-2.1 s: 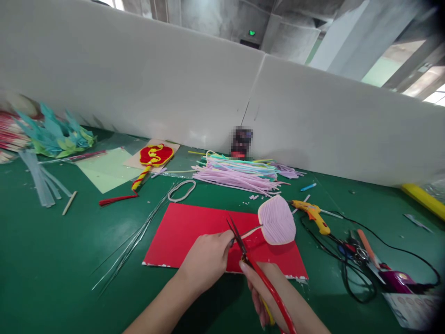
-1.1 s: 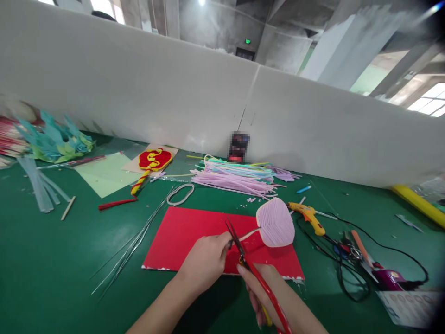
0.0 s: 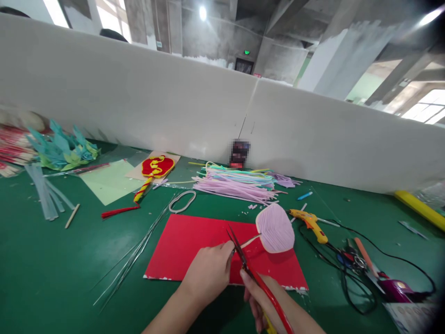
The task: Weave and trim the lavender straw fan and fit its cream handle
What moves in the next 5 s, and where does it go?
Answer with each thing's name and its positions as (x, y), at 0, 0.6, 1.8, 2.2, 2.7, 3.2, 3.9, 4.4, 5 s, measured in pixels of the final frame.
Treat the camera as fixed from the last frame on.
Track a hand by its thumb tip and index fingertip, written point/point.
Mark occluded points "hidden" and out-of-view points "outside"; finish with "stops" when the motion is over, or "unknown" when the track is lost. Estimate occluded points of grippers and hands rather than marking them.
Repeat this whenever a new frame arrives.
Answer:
lavender woven fan with cream handle: (275, 229) (276, 229) (281, 231) (283, 221) (216, 165) (263, 191) (293, 208) (298, 216) (316, 228)
scissors with red and yellow handles: (256, 281) (258, 282) hidden (253, 281) (261, 298) (322, 271) (341, 282) stops
left hand: (231, 255)/(233, 258) (231, 254)/(234, 257) (230, 253)/(235, 257) (229, 247)/(232, 256) (203, 225)/(206, 226) (222, 235)/(223, 241) (239, 249)/(235, 260) (239, 251)/(234, 263) (238, 255)/(235, 268)

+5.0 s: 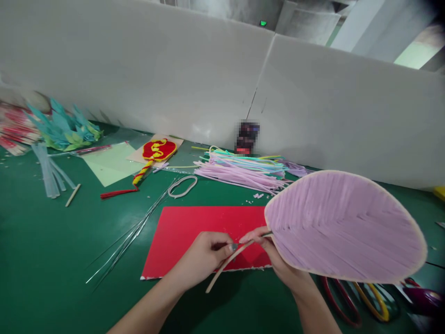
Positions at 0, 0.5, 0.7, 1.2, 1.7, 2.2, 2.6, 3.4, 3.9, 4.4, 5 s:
lavender woven fan with cream handle: (337, 225) (306, 196) (302, 198) hidden outside outside hidden outside outside outside outside
left hand: (237, 247)/(232, 261) (227, 230)/(230, 239) (219, 226)/(224, 232) (237, 290)/(244, 282) (250, 302)/(251, 299) (252, 314)/(255, 294) (242, 318)/(256, 301) (239, 277)/(246, 271) (226, 268)/(238, 266) (225, 263)/(233, 260) (220, 252)/(228, 244)
right hand: (254, 234)/(244, 240) (244, 234)/(240, 242) (248, 256)/(236, 251) (290, 298)/(268, 276) (294, 308)/(271, 297) (286, 306)/(270, 311) (294, 321)/(266, 306) (279, 283)/(260, 274) (270, 275)/(249, 265) (256, 262)/(241, 256) (246, 248)/(234, 246)

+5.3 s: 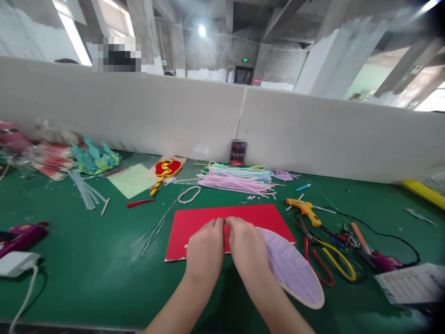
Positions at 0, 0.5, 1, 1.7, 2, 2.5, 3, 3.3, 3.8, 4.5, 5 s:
lavender woven fan with cream handle: (289, 265) (325, 270) (288, 243) (313, 241) (305, 248) (271, 221) (264, 219) stops
short thin green wire piece: hidden hidden hidden hidden hidden hidden hidden hidden (223, 218) (232, 226) hidden
left hand: (216, 232)/(222, 228) (225, 242)/(228, 247) (242, 257)/(244, 271) (242, 251)/(247, 272) (243, 244)/(247, 264) (225, 212)/(224, 216) (226, 216)/(220, 218) (227, 216)/(220, 219) (221, 210)/(223, 213) (222, 213)/(225, 222) (221, 214)/(227, 220)
right hand: (235, 229)/(227, 230) (253, 244)/(239, 246) (255, 256)/(251, 273) (264, 238)/(252, 238) (256, 228)/(247, 223) (239, 213)/(234, 211) (223, 232)/(223, 222) (223, 234)/(223, 222) (225, 229)/(224, 222) (230, 227)/(224, 216) (238, 212)/(236, 210)

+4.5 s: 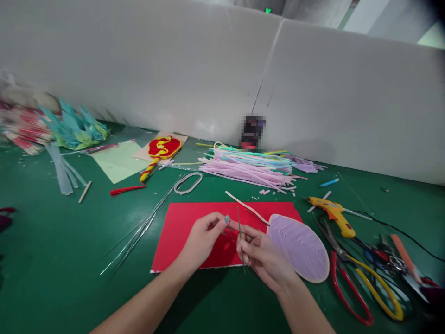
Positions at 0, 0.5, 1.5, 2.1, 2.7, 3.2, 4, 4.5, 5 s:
lavender woven fan with cream handle: (298, 247) (298, 247) (298, 247) (298, 247) (298, 247) (298, 247) (298, 247) (298, 247) outside
left hand: (228, 218)/(230, 228) (225, 218)/(234, 225) (229, 229)/(222, 208) unknown
right hand: (239, 243)/(230, 222) (250, 217)/(247, 213) (272, 205)/(266, 204) (278, 225)/(272, 214) (276, 223)/(271, 212) (279, 225)/(274, 214) (277, 232)/(276, 219) (273, 233)/(277, 236) (273, 250)/(281, 256)

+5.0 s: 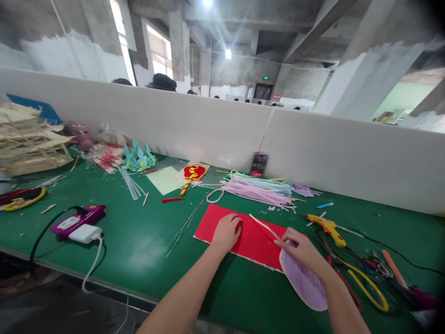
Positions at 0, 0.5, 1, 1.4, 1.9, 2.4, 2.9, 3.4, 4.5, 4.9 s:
lavender woven fan with cream handle: (305, 275) (272, 237) (247, 207) (236, 208) (238, 209) (235, 210) (233, 210) (243, 229) (274, 207) (272, 207)
left hand: (240, 226)/(243, 220) (244, 222)/(247, 217) (235, 216)/(240, 207) (233, 215)/(234, 207) (233, 217)/(235, 209) (232, 217)/(233, 209) (228, 214)/(229, 205) (239, 224)/(241, 218) (248, 230)/(250, 237) (249, 231)/(248, 238)

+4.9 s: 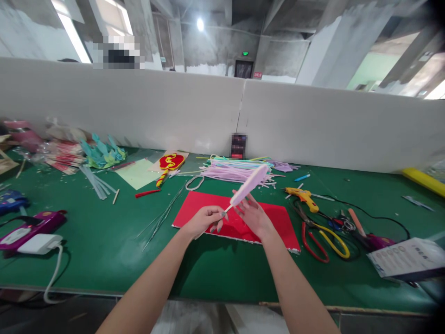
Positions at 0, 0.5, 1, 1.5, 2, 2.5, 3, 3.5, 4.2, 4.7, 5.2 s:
lavender woven fan with cream handle: (249, 186) (245, 186) (247, 190) (251, 190) (252, 189) (248, 192) (246, 192) (242, 194) stops
left hand: (225, 213)/(225, 220) (226, 211)/(226, 215) (229, 214)/(232, 216) (232, 209)/(237, 207) (235, 208)/(237, 210) (237, 209)/(237, 215) (241, 213)/(241, 209) (237, 211)/(236, 207) stops

